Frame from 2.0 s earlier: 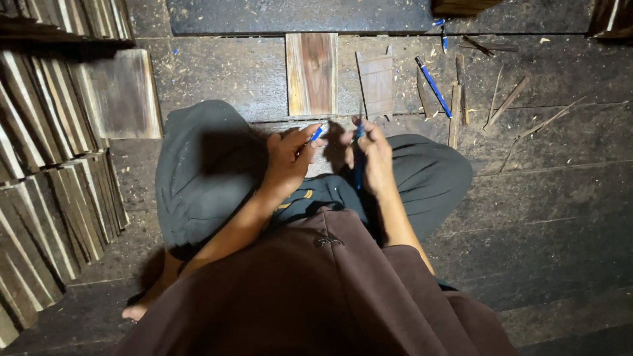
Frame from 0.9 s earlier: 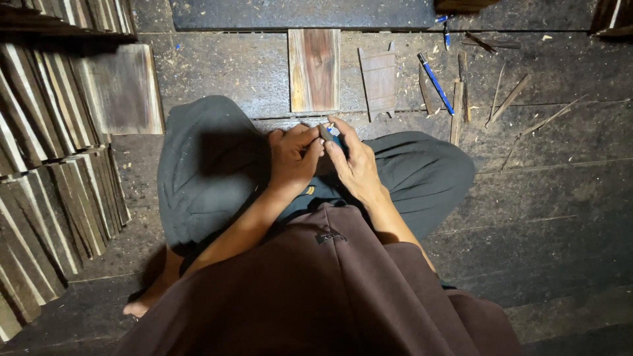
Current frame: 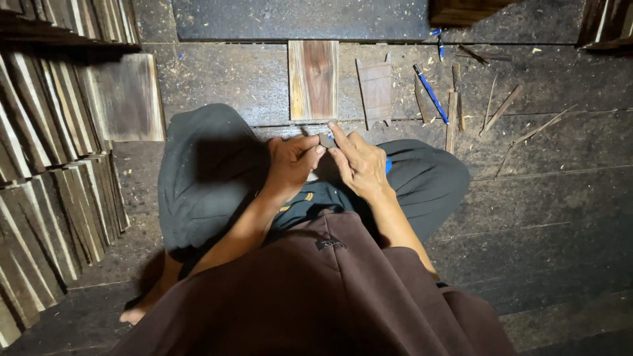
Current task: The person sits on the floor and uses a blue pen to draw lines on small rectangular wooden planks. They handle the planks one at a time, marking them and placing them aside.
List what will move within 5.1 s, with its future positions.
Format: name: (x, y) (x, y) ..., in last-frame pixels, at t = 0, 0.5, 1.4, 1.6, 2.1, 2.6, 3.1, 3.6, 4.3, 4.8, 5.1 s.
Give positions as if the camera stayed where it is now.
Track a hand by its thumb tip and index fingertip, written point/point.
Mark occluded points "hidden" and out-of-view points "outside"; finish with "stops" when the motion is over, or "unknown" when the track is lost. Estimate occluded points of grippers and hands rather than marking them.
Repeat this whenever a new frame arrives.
blue pen with black end: hidden hidden hidden hidden (299, 150) (307, 149) (315, 148) (309, 139) (310, 149) (273, 134) (304, 135)
blue utility knife: (345, 149) (337, 143) (336, 141) (333, 143) (335, 145) (336, 147) (338, 148) (337, 148) (336, 148) (335, 142) (334, 138)
left hand: (322, 147)/(325, 141) (318, 143)/(325, 136) (313, 143)/(321, 141) (314, 141)/(324, 142) (298, 152)/(307, 142) (317, 148)/(316, 135) (321, 153)/(321, 142) (313, 148)/(309, 130) (317, 156)/(315, 143) (282, 146)/(277, 130) (311, 146)/(306, 125)
right hand: (333, 148)/(327, 124) (329, 143)/(329, 114) (324, 145)/(323, 115) (321, 146)/(319, 118) (409, 109)/(403, 93) (325, 151)/(322, 122) (328, 148)/(322, 126) (350, 137)/(345, 117) (324, 147)/(317, 125) (429, 113)/(426, 93) (325, 143)/(322, 114)

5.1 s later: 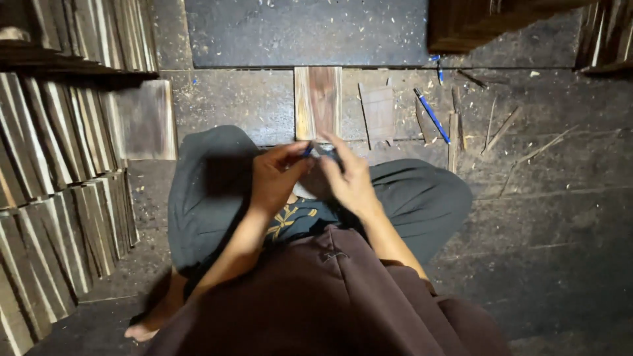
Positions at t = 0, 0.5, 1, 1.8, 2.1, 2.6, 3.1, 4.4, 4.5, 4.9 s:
blue pen with black end: (305, 153) (308, 160) (314, 147) (374, 136) (348, 141) (328, 152) (351, 145) (384, 141) (387, 142) (367, 147)
blue utility knife: (333, 156) (329, 157) (403, 119) (405, 130) stops
reddish wooden plank with pale edges: (318, 103) (318, 103) (318, 103) (318, 103) (323, 106) (290, 108) (311, 103) (314, 110) stops
thin tapered wooden template: (378, 113) (378, 113) (378, 113) (378, 113) (378, 113) (378, 113) (378, 113) (378, 113) (378, 113) (352, 118)
left hand: (312, 164)/(307, 144) (316, 168)/(311, 149) (319, 156)/(314, 139) (322, 148)/(310, 116) (312, 129)/(302, 114) (288, 121)/(279, 112) (302, 116)/(299, 107) (317, 153)/(304, 115) (317, 152)/(303, 114) (321, 147)/(300, 112)
right hand: (324, 161)/(322, 134) (320, 157)/(315, 140) (393, 119)/(410, 105) (358, 137)/(373, 131) (326, 146)/(342, 132) (310, 146)/(313, 134) (332, 135)/(342, 120) (361, 139)/(383, 124) (362, 144)/(387, 128) (340, 150)/(365, 135)

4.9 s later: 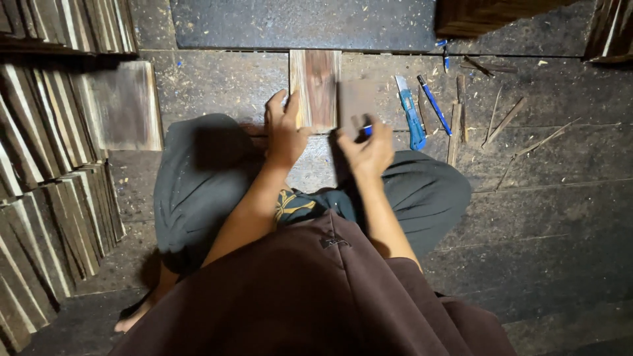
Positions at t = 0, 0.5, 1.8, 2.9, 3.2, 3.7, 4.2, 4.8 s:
blue pen with black end: (369, 132) (336, 122) (372, 121) (364, 102) (363, 87) (364, 83) (364, 74) (340, 142)
thin tapered wooden template: (358, 107) (320, 89) (318, 92) (318, 92) (318, 90) (317, 90) (318, 92) (321, 97)
left hand: (321, 130)/(298, 92) (309, 122)/(299, 94) (320, 128)/(314, 97) (317, 129)/(315, 101) (316, 129)/(314, 101) (316, 129)/(313, 101) (317, 129)/(315, 102) (297, 92)/(302, 89)
right hand: (341, 134)/(367, 118) (309, 127)/(337, 104) (380, 105)/(358, 114) (351, 94)/(351, 102) (351, 80)/(350, 86) (353, 75)/(353, 85) (352, 68)/(351, 73) (333, 137)/(332, 134)

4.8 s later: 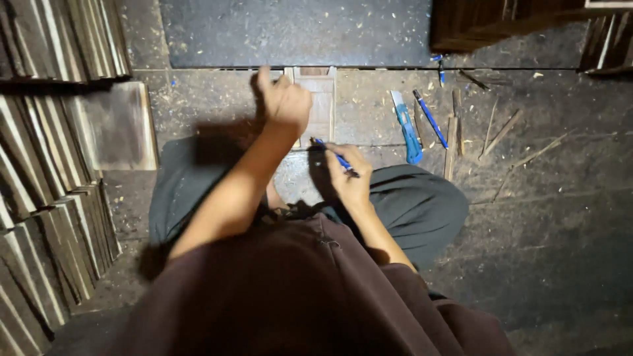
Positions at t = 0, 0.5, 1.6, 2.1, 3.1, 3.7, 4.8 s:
blue pen with black end: (335, 157) hidden (304, 160) (309, 179) (328, 79) (339, 49) (327, 50)
left hand: (292, 101)/(296, 98) (303, 91)/(316, 9) (311, 88)/outside (310, 86)/outside (308, 135)/(307, 100) (306, 121)/(310, 100) (306, 114)/(308, 95)
right hand: (328, 152)/(327, 149) (292, 116)/(291, 99) (301, 156)/(300, 143) (307, 181)/(305, 173) (316, 76)/(318, 75) (335, 62)/(336, 57) (315, 56)/(319, 56)

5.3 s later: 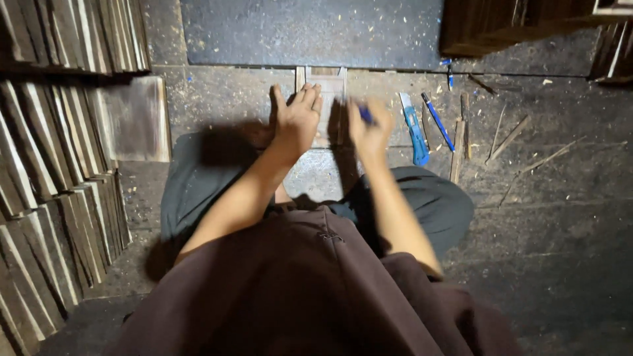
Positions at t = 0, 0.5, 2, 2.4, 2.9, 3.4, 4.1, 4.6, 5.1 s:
blue pen with black end: (365, 115) (334, 173) (308, 75) (325, 107) (346, 143) (347, 135) (355, 160) (333, 185) (345, 181)
reddish wooden plank with pale edges: (320, 108) (320, 108) (320, 108) (320, 108) (320, 108) (319, 104) (306, 108) (290, 115) (309, 128)
thin tapered wooden template: (325, 107) (330, 112) (330, 96) (329, 91) (343, 111) (370, 122) stops
left hand: (318, 104)/(320, 93) (323, 106)/(331, 95) (362, 110)/(337, 92) (365, 100)/(340, 90) (299, 126)/(288, 107) (299, 126)/(291, 106) (276, 120)/(281, 107) (277, 124)/(297, 125) (286, 131)/(285, 113)
right hand: (352, 102)/(356, 106) (326, 163)/(325, 165) (301, 178)/(304, 172) (303, 188)/(311, 183) (326, 136)/(348, 113) (333, 135)/(342, 125) (325, 152)/(340, 130) (297, 177)/(305, 162) (322, 169)/(324, 148)

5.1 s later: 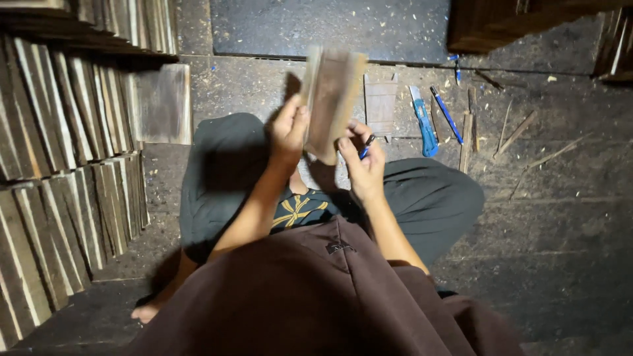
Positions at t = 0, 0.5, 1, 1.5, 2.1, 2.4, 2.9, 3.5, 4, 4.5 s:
blue pen with black end: (363, 152) (381, 146) (380, 148) (391, 139) (393, 147) (388, 144) (347, 141) (354, 144) (354, 143) (391, 129)
reddish wooden plank with pale edges: (331, 105) (338, 94) (343, 99) (338, 107) stops
thin tapered wooden template: (381, 106) (381, 106) (381, 106) (381, 106) (381, 106) (386, 106) (346, 98) stops
left hand: (310, 110)/(309, 96) (305, 116)/(302, 86) (313, 126)/(307, 92) (312, 120)/(308, 101) (322, 145)/(310, 102) (331, 147)/(315, 99) (326, 135)/(327, 103) (333, 146)/(324, 100) (335, 144)/(326, 98) (338, 137)/(340, 100)
right hand: (343, 139)/(345, 122) (369, 129)/(364, 114) (367, 130)/(365, 112) (379, 123)/(375, 123) (365, 141)/(391, 121) (364, 136)/(391, 122) (327, 131)/(354, 113) (341, 136)/(352, 124) (345, 136)/(354, 122) (395, 112)/(383, 117)

